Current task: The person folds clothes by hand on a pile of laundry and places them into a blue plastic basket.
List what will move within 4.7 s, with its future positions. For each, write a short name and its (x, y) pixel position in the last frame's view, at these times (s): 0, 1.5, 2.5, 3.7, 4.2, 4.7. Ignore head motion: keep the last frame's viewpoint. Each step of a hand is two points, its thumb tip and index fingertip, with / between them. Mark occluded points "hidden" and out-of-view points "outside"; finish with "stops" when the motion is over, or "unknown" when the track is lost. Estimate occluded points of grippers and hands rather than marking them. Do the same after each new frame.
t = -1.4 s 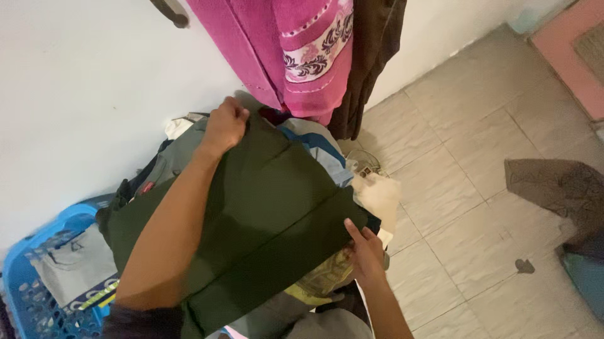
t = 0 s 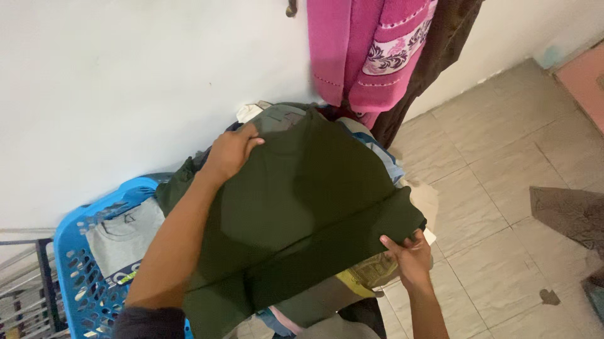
dark green shirt: (283, 215) (283, 214) (284, 211) (286, 197) (287, 212) (287, 213)
left hand: (262, 140)/(252, 136) (253, 155)/(236, 150) (258, 137)/(249, 136) (233, 137)/(227, 133) (211, 175)/(190, 177) (178, 202)/(165, 193)
right hand: (384, 238)/(396, 224) (384, 234)/(401, 230) (375, 230)/(410, 222) (322, 159)/(332, 131) (309, 133)/(310, 103) (349, 124)/(351, 110)

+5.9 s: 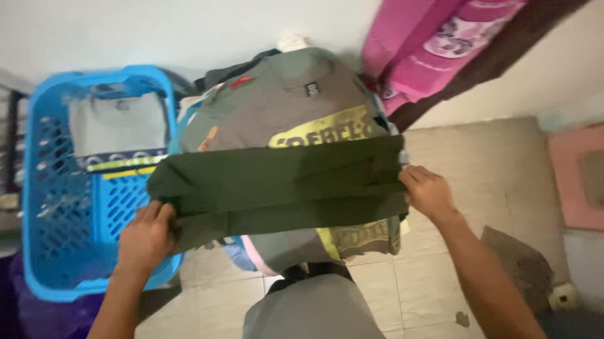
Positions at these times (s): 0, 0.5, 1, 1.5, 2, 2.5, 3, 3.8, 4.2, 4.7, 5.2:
dark green shirt: (280, 190) (283, 197) (286, 189) (286, 183) (280, 189) (298, 192) (302, 191) (305, 193) (314, 190) (303, 193) (282, 196)
left hand: (169, 231)/(171, 217) (167, 240)/(173, 202) (160, 213)/(155, 184) (169, 154)/(163, 147) (162, 163)/(153, 159) (305, 151)/(308, 144) (367, 149)/(362, 143) (382, 161)/(381, 147) (389, 148)/(384, 141) (380, 135)/(372, 132) (378, 146)/(374, 128)
right hand: (410, 188)/(403, 175) (396, 184)/(384, 171) (404, 161)/(410, 154) (409, 138)/(409, 145) (400, 138)/(402, 141) (403, 180)/(405, 185) (394, 175)/(396, 181) (382, 185)/(391, 195) (395, 181)/(407, 185) (386, 170)/(398, 171) (387, 175)/(399, 172)

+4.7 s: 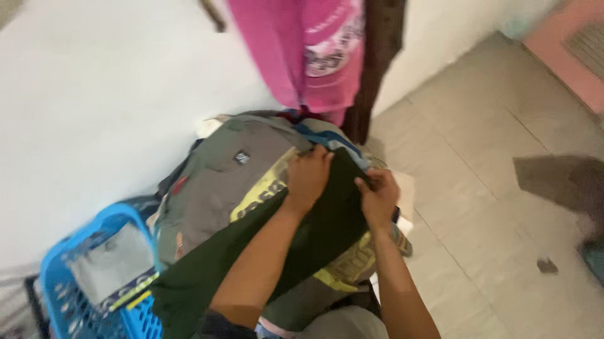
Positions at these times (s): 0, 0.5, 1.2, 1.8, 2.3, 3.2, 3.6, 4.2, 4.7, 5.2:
dark green shirt: (288, 240) (274, 250) (252, 248) (243, 260) (248, 259) (244, 260) (258, 251) (258, 258) (263, 252) (234, 257)
left hand: (332, 154)/(323, 154) (322, 171)/(311, 157) (179, 321)/(165, 315) (193, 332)/(188, 324) outside/(176, 324) outside/(143, 327) (168, 302)/(157, 282) (166, 291)/(163, 282) (166, 287)/(160, 274) (185, 297)/(168, 283)
right hand: (358, 180)/(369, 175) (365, 182)/(374, 174) (219, 293)/(208, 280) (211, 315)/(200, 317) (212, 334)/(196, 334) (209, 331)/(202, 321) (187, 271)/(188, 249) (195, 285)/(182, 275) (214, 280)/(203, 254) (260, 238)/(265, 226)

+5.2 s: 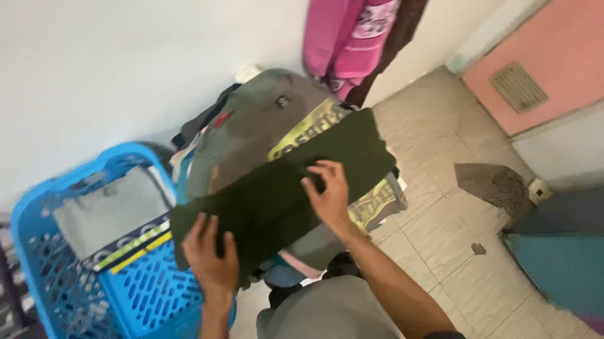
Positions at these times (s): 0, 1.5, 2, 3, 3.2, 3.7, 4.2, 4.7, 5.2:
dark green shirt: (281, 196) (295, 188) (307, 179) (292, 187) (294, 191) (300, 195) (324, 159) (306, 172) (304, 172)
left hand: (229, 234)/(214, 218) (373, 156)/(373, 144) (367, 166)/(345, 147) (390, 168)/(340, 146) (364, 176)/(314, 150) (379, 153)/(356, 109) (337, 178)/(309, 138) (288, 214)/(250, 190) (280, 216)/(244, 203)
right hand: (305, 181)/(312, 169) (368, 143)/(363, 139) (362, 129)/(365, 117) (355, 143)/(350, 131) (372, 137)/(358, 143) (307, 201)/(306, 169) (342, 127)/(337, 110) (329, 152)/(327, 140) (361, 169)/(362, 161)

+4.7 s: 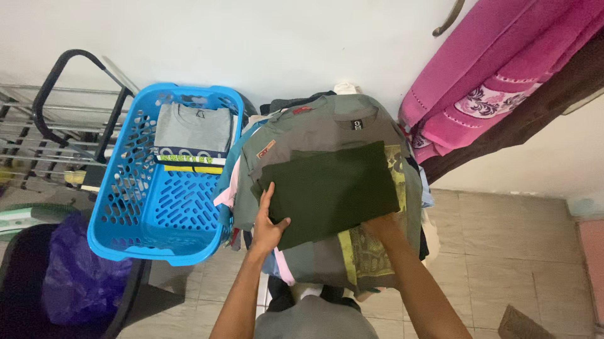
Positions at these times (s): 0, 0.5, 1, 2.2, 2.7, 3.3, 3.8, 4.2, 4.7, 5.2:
dark green shirt: (328, 195) (326, 194) (327, 192) (343, 173) (334, 178) (328, 189) (321, 175) (314, 181) (312, 188) (162, 318)
left hand: (291, 220)/(272, 181) (283, 217)/(261, 187) (320, 200)/(302, 172) (307, 158)/(315, 163) (304, 159)/(302, 173) (337, 162)/(343, 143) (345, 168)/(339, 138) (318, 222)/(316, 194) (302, 242)/(291, 216) (139, 337)/(168, 302)
right hand: (359, 191)/(365, 180) (380, 223)/(386, 217) (370, 164)/(379, 171) (314, 188)/(326, 173) (324, 222)/(326, 213) (342, 190)/(360, 177) (334, 184)/(358, 165) (331, 164)/(342, 155) (308, 186)/(324, 161) outside

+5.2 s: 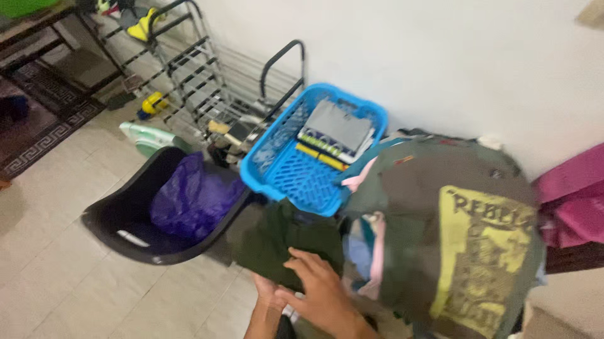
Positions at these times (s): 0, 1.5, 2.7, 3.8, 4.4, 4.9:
dark green shirt: (286, 243) (323, 149) (334, 125) stops
gray-brown T-shirt with yellow print: (458, 240) (458, 240) (458, 240) (478, 256) (417, 287) outside
left hand: (256, 251)/(282, 238) (301, 136)/(297, 134) (331, 133)/(324, 123) (472, 233)/(468, 217) (403, 259)/(439, 250) (453, 323)/outside
right hand: (288, 286)/(293, 258) (353, 146)/(356, 153) (333, 144)/(359, 136) (439, 265)/(452, 266) (441, 323)/(456, 318) outside

